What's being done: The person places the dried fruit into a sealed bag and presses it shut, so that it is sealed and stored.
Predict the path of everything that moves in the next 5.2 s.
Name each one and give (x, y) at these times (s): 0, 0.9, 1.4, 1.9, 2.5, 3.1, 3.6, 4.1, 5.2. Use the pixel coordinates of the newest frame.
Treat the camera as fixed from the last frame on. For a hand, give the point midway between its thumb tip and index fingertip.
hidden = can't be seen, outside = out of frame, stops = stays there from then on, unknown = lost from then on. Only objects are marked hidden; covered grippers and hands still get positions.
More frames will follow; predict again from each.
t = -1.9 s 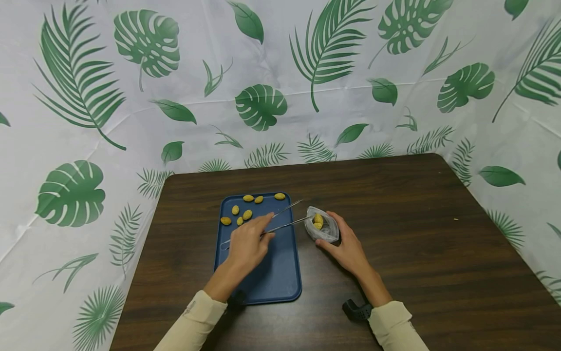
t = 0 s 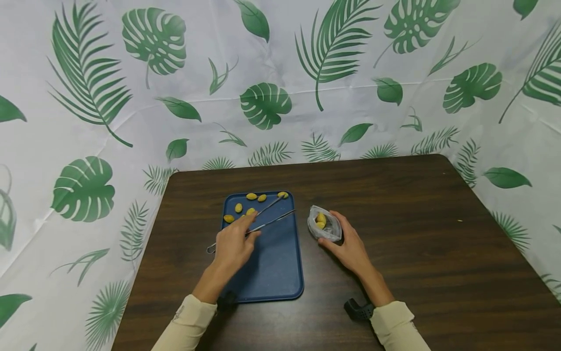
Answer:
metal tongs: (250, 226) (237, 230) (232, 231) (229, 231) (225, 233) (223, 234) (223, 234) (224, 234) (228, 230)
left hand: (263, 222) (249, 225) (244, 225) (241, 226) (236, 226) (234, 226) (234, 227) (235, 227) (239, 224)

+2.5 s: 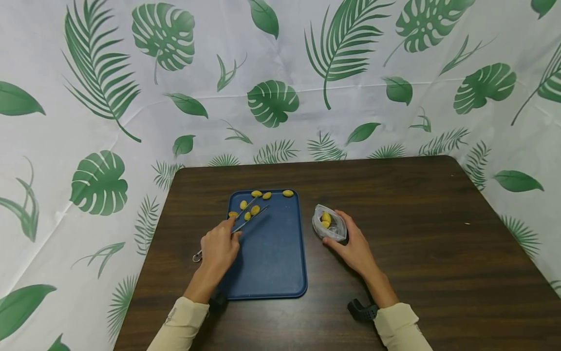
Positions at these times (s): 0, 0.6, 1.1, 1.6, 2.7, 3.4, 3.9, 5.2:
metal tongs: (231, 230) (228, 231) (228, 231) (229, 232) (233, 227) (236, 228) (240, 227) (251, 228)
yellow dried fruit: (255, 210) (255, 210) (255, 210) (258, 211) (265, 203) (270, 202) (275, 203) (287, 207)
left hand: (241, 223) (239, 224) (239, 224) (240, 224) (245, 222) (249, 222) (253, 222) (265, 224)

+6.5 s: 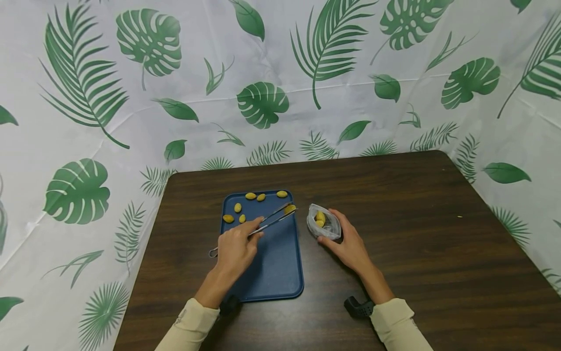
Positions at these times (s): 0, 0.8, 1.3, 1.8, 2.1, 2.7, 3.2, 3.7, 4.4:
metal tongs: (252, 229) (259, 229) (263, 229) (266, 228) (269, 228) (271, 228) (275, 228) (278, 228) (281, 227)
yellow dried fruit: (289, 209) (296, 210) (301, 211) (304, 211) (305, 211) (310, 213) (313, 213) (317, 214) (319, 215)
left hand: (266, 225) (273, 225) (277, 225) (281, 225) (282, 225) (285, 225) (289, 225) (293, 225) (295, 224)

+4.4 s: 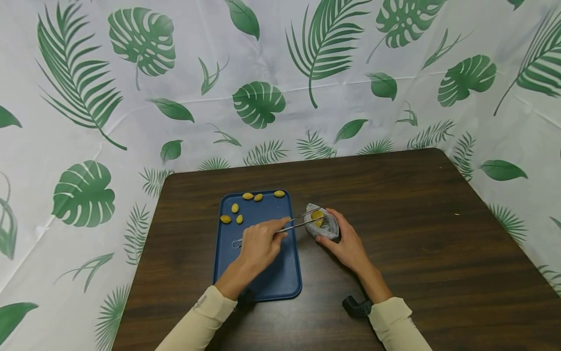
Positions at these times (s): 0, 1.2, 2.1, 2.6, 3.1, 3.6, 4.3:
metal tongs: (278, 227) (283, 227) (280, 226) (273, 227) (266, 227) (259, 228) (249, 230)
left hand: (293, 224) (297, 224) (295, 222) (287, 223) (280, 223) (275, 224) (263, 226)

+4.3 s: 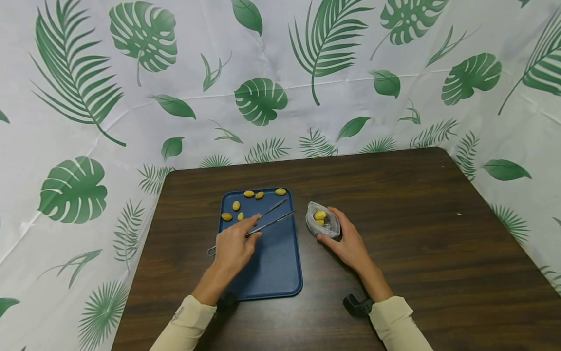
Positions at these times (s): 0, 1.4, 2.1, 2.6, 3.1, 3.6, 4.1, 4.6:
metal tongs: (250, 228) (224, 232) (218, 232) (213, 231) (210, 233) (208, 235) (213, 232) (218, 230)
yellow dried fruit: (240, 215) (240, 215) (240, 215) (240, 215) (240, 215) (238, 212) (243, 208) (250, 205)
left hand: (264, 224) (237, 226) (229, 226) (226, 223) (221, 226) (221, 228) (225, 226) (231, 224)

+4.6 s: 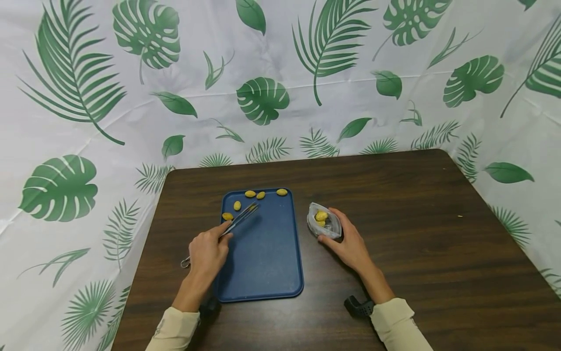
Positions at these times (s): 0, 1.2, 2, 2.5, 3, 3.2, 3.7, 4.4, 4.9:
metal tongs: (221, 233) (239, 225) (251, 225) (261, 223) (270, 223) (274, 221) (279, 223) (271, 225) (259, 228)
yellow dried fruit: (252, 207) (274, 202) (286, 203) (296, 204) (306, 205) (311, 205) (316, 208) (328, 226) (328, 226)
left hand: (234, 227) (253, 220) (265, 220) (274, 220) (284, 219) (288, 218) (293, 220) (285, 221) (272, 224)

